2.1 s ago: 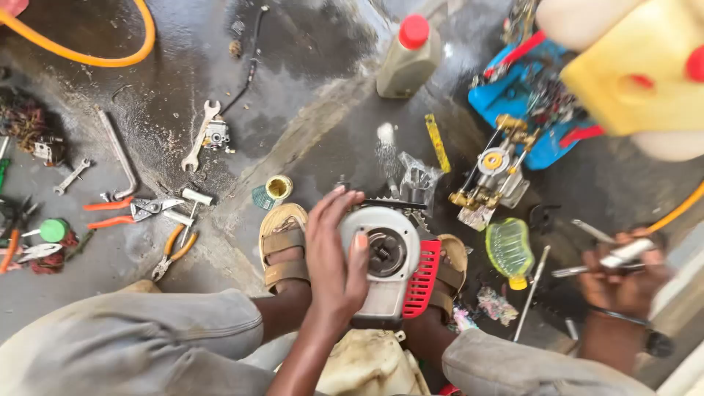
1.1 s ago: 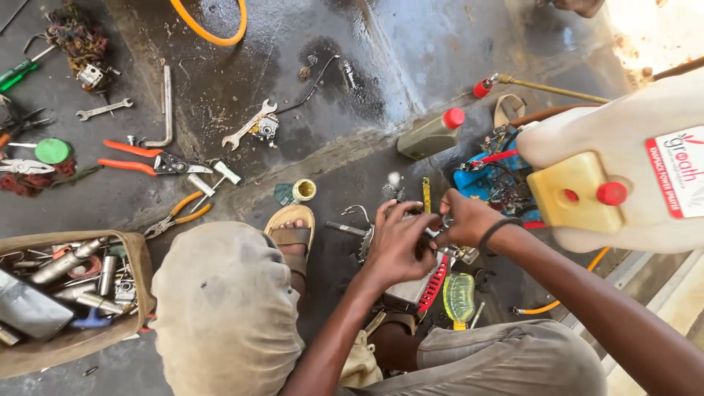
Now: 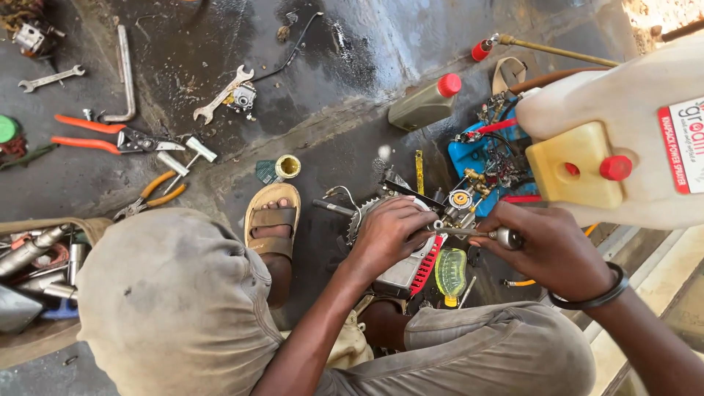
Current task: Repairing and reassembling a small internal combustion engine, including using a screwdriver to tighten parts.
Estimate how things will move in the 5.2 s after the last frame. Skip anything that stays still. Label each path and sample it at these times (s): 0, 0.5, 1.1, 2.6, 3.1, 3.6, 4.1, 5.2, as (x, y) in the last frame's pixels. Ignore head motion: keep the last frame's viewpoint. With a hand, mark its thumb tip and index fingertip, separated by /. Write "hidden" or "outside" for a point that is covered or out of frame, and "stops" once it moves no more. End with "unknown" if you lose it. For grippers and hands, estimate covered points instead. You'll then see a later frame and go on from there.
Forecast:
small engine with silver housing and red shroud: (398, 251) (391, 244) (386, 237) (391, 232) (394, 233) (393, 235) (395, 238) (403, 232)
chrome ratchet wrench with extension and socket: (493, 234) (495, 222) (481, 202) (490, 254) (484, 262) (482, 243) (497, 241) (465, 219)
left hand: (431, 236)/(435, 216) (425, 239)/(433, 220) (421, 232)/(432, 218) (407, 185)/(391, 179) (407, 183)/(392, 179) (409, 185)/(391, 180) (410, 188)/(392, 187) (407, 190)/(386, 184)
right hand: (477, 242)/(489, 227) (502, 250)/(467, 232) (493, 247)/(473, 234) (509, 275)/(480, 240) (482, 275)/(458, 243) (479, 257)/(462, 232) (507, 253)/(457, 238) (484, 254)/(465, 233)

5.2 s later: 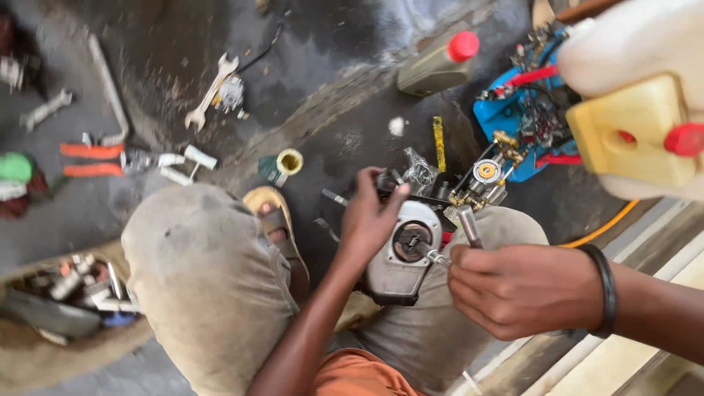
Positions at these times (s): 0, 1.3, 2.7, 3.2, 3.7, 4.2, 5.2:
small engine with silver housing and red shroud: (401, 242) (412, 243) (400, 206) (403, 200) (393, 243) stops
chrome ratchet wrench with extension and socket: (468, 247) (525, 234) (441, 205) (429, 213) (431, 219) (463, 228) (398, 245)
left hand: (406, 187)/(384, 176) (407, 258)/(429, 224) (415, 247)/(406, 216) (404, 250)/(392, 217) (294, 279)/(289, 269) (179, 308)/(184, 308) unknown
right hand: (488, 294)/(465, 269) (483, 274)/(500, 265) (441, 246)/(435, 222) (436, 255)/(425, 226) (445, 254)/(429, 241) (447, 251)/(440, 245) (478, 297)/(477, 294)

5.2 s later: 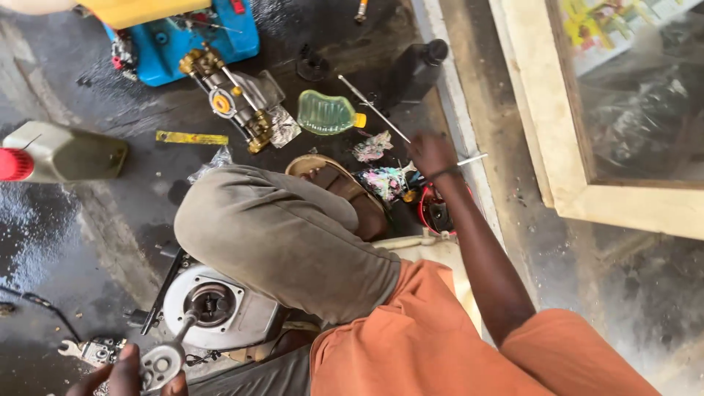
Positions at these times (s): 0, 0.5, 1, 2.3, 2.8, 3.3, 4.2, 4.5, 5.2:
chrome ratchet wrench with extension and socket: (164, 344) (165, 373) (148, 365) (132, 371) (122, 376) (119, 376) (157, 322) (151, 300) (164, 296)
yellow T-handle screwdriver: hidden (420, 192) (453, 203) (336, 257) (212, 352) (208, 358) (203, 367) stops
right hand: (406, 149)/(406, 145) (414, 197)/(420, 186) (463, 186)/(457, 191) (350, 254)/(338, 238) (231, 333)/(211, 332) (234, 348)/(211, 353) (200, 330)/(178, 331) (186, 318)/(171, 317) (209, 317)/(186, 318)

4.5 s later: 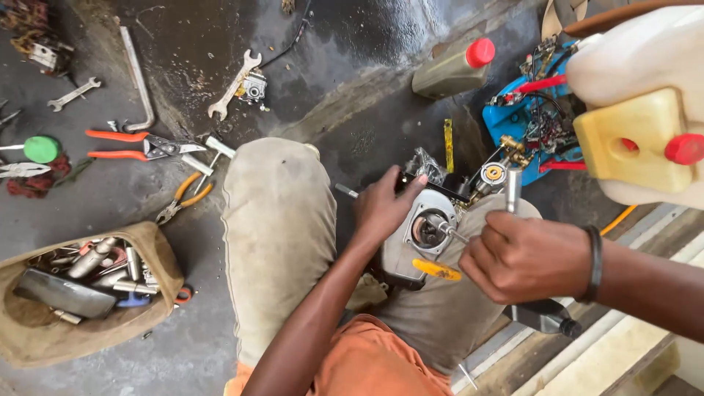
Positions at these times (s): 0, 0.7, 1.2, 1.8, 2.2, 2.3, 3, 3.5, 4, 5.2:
small engine with silver housing and red shroud: (418, 231) (411, 236) (411, 231) (416, 234) (416, 233) (411, 229) (400, 231) (411, 224) (410, 223) (417, 220)
chrome ratchet wrench with extension and socket: (504, 225) (495, 227) (494, 238) (517, 255) (512, 253) (508, 253) (485, 251) (503, 252) (502, 255) (527, 275)
left hand: (423, 178)/(398, 169) (428, 194)/(434, 188) (427, 192)/(435, 187) (432, 191)/(435, 188) (429, 187)/(435, 186) (426, 187)/(433, 186) (422, 187)/(428, 187) (426, 187)/(431, 187) (428, 187)/(436, 189) (431, 192)/(435, 191)
right hand: (492, 255)/(492, 245) (497, 274)/(480, 251) (466, 252)/(499, 254) (474, 248)/(515, 275) (508, 294)/(486, 276) (514, 291)/(483, 270) (468, 269)/(472, 256) (499, 266)/(503, 249) (491, 261)/(499, 251) (503, 270)/(526, 288)

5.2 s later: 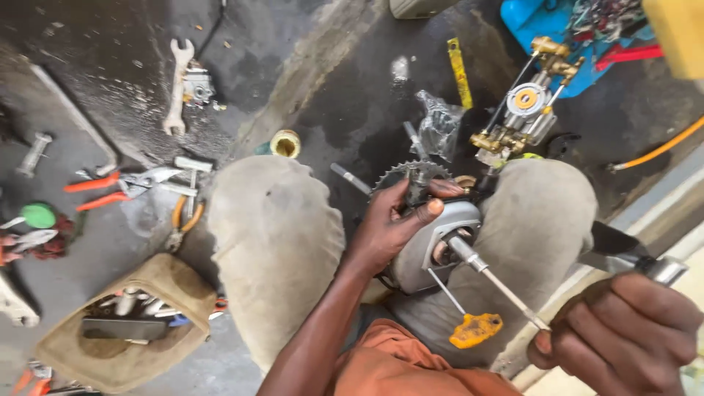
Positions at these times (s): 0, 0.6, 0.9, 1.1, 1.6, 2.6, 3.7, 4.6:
small engine with silver housing and red shroud: (431, 238) (429, 227) (414, 178) (406, 195) (413, 229) (423, 231) stops
chrome ratchet wrench with extension and socket: (583, 317) (532, 202) (534, 223) (535, 239) (539, 281) (530, 297) (553, 283) (575, 302)
left hand: (443, 206)/(449, 195) (421, 186)/(428, 177) (405, 165)/(412, 159) (397, 167)/(406, 163) (405, 171)/(422, 167) (432, 180)/(443, 163) (439, 181)/(442, 173) (444, 183)/(447, 169)
right hand: (548, 312)/(582, 331) (504, 228)/(510, 225) (450, 147)/(449, 143) (456, 154)/(456, 149) (509, 277)/(523, 264) (521, 316)/(533, 308) (524, 287)/(534, 255) (579, 297)/(544, 263)

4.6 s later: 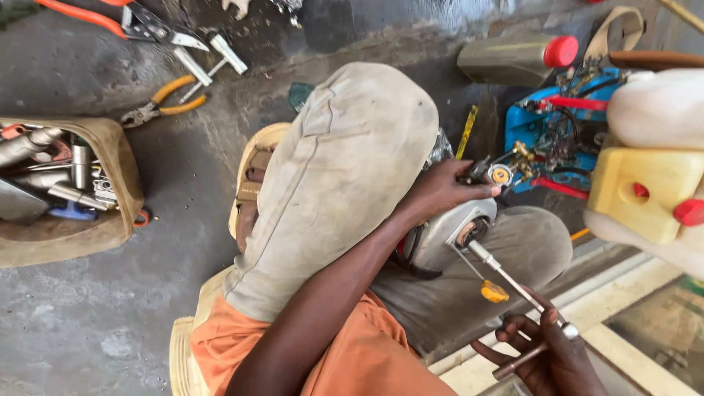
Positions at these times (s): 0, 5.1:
small engine with silver housing and red shroud: (447, 229) (455, 172)
left hand: (496, 194)/(488, 189) (457, 179)/(455, 175)

